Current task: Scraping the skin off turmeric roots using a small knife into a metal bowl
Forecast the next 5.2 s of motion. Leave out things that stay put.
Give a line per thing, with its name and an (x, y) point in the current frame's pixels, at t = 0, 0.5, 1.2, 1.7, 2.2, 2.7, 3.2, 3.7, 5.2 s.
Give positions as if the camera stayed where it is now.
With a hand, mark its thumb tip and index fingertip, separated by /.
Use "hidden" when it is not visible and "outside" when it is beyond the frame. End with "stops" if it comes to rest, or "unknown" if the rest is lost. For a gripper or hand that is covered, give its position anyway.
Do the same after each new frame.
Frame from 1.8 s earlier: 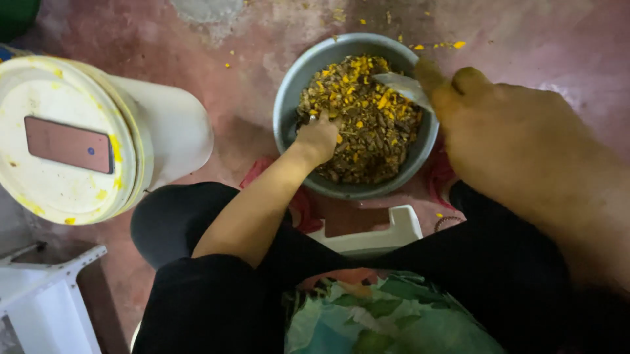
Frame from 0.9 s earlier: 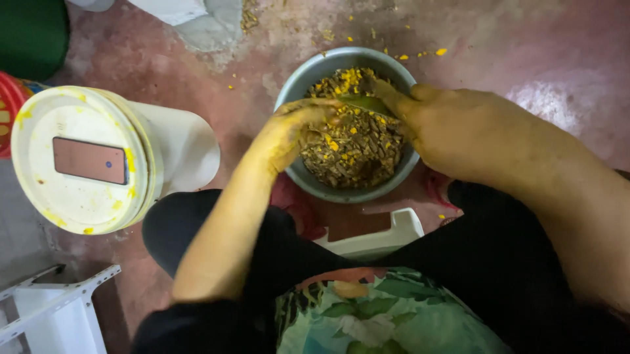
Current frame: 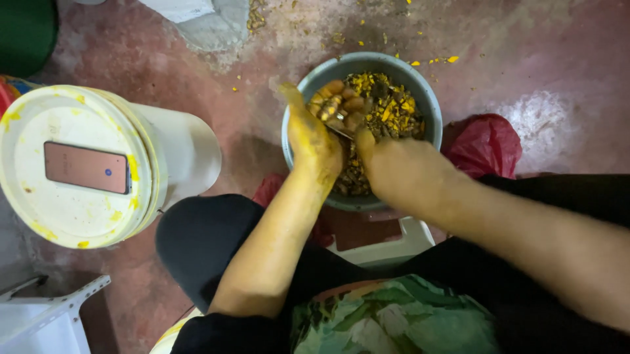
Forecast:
small knife: (341, 132) (343, 130) (389, 97) (356, 114) (337, 136) (350, 108) (332, 138) (328, 133) (347, 95)
small turmeric root: (330, 107) (334, 104) (331, 99) (325, 111) (333, 106) (328, 113) (323, 113) (323, 114) (342, 119)
left hand: (283, 86)/(338, 86) (280, 75)/(343, 81) (314, 70)/(344, 60) (326, 75)/(333, 47) (276, 69)/(343, 79) (254, 80)/(353, 64) (248, 87)/(339, 77) (255, 93)/(333, 84) (302, 69)/(368, 53)
right hand: (372, 164)/(376, 159) (375, 164)/(382, 160) (400, 119)/(408, 107) (381, 141)/(391, 133) (359, 158)/(368, 160) (376, 143)/(383, 132) (365, 168)/(366, 160) (364, 167)/(366, 159) (336, 150)/(362, 110)

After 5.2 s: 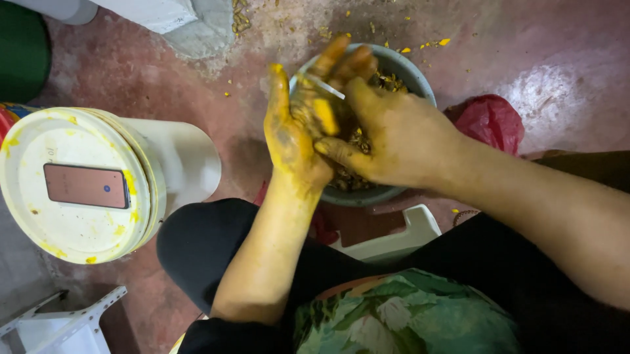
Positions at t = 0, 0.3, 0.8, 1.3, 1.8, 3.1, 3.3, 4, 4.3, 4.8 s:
small knife: (330, 89) (340, 74) (356, 51) (355, 48) (349, 85) (341, 114) (343, 122) (348, 108) (352, 106) (354, 99)
small turmeric root: (324, 115) (330, 110) (349, 97) (347, 83) (351, 105) (346, 111) (346, 115) (348, 111) (344, 105) (353, 108)
left hand: (278, 67)/(344, 44) (300, 67)/(365, 57) (369, 98)/(358, 83) (338, 88)/(334, 66) (341, 96)/(348, 70) (342, 103)/(345, 81) (343, 98)/(345, 84) (340, 91)/(343, 78) (332, 92)/(339, 71) (346, 105)/(353, 75)
right hand: (323, 147)/(348, 103) (338, 124)/(350, 88) (363, 122)/(387, 73) (352, 117)/(372, 70) (348, 138)/(384, 82) (352, 134)/(381, 111) (351, 137)/(382, 112) (350, 136)/(384, 100) (347, 130)/(382, 100) (349, 136)/(385, 89)

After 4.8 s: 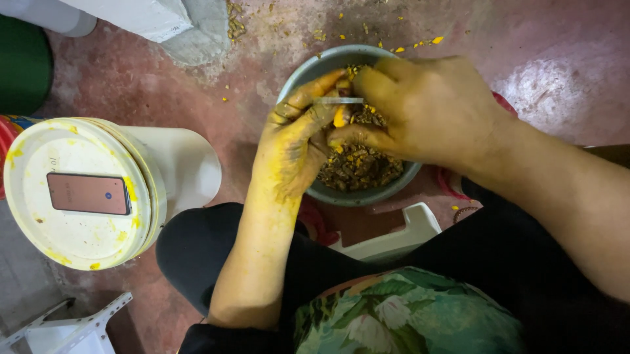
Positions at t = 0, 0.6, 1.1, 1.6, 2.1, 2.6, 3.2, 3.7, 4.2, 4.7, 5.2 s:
small knife: (343, 100) (336, 100) (343, 97) (341, 101) (337, 117) (339, 117) (344, 86) (342, 102) (339, 117) (342, 98) (339, 106)
left hand: (334, 107)/(340, 77) (332, 103)/(337, 76) (330, 103)/(335, 75) (329, 104)/(334, 76) (331, 102)/(333, 76) (332, 113)/(334, 77) (337, 105)/(337, 91) (333, 105)/(334, 81) (330, 103)/(334, 80) (328, 101)/(331, 72) (332, 108)/(336, 81)
right hand: (339, 138)/(373, 90) (342, 131)/(365, 91) (341, 131)/(376, 94) (341, 129)/(369, 93) (334, 133)/(384, 111) (337, 137)/(381, 108) (335, 142)/(379, 84) (344, 131)/(375, 93) (344, 131)/(376, 109) (334, 141)/(376, 91) (346, 134)/(375, 99)

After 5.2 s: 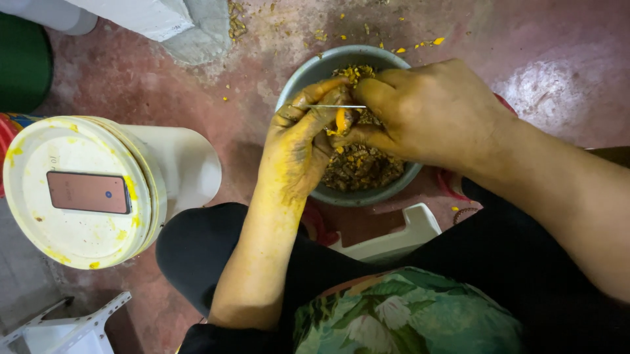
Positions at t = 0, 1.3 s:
small knife: (341, 106) (341, 120)
left hand: (334, 108)/(338, 82) (326, 94)/(330, 79)

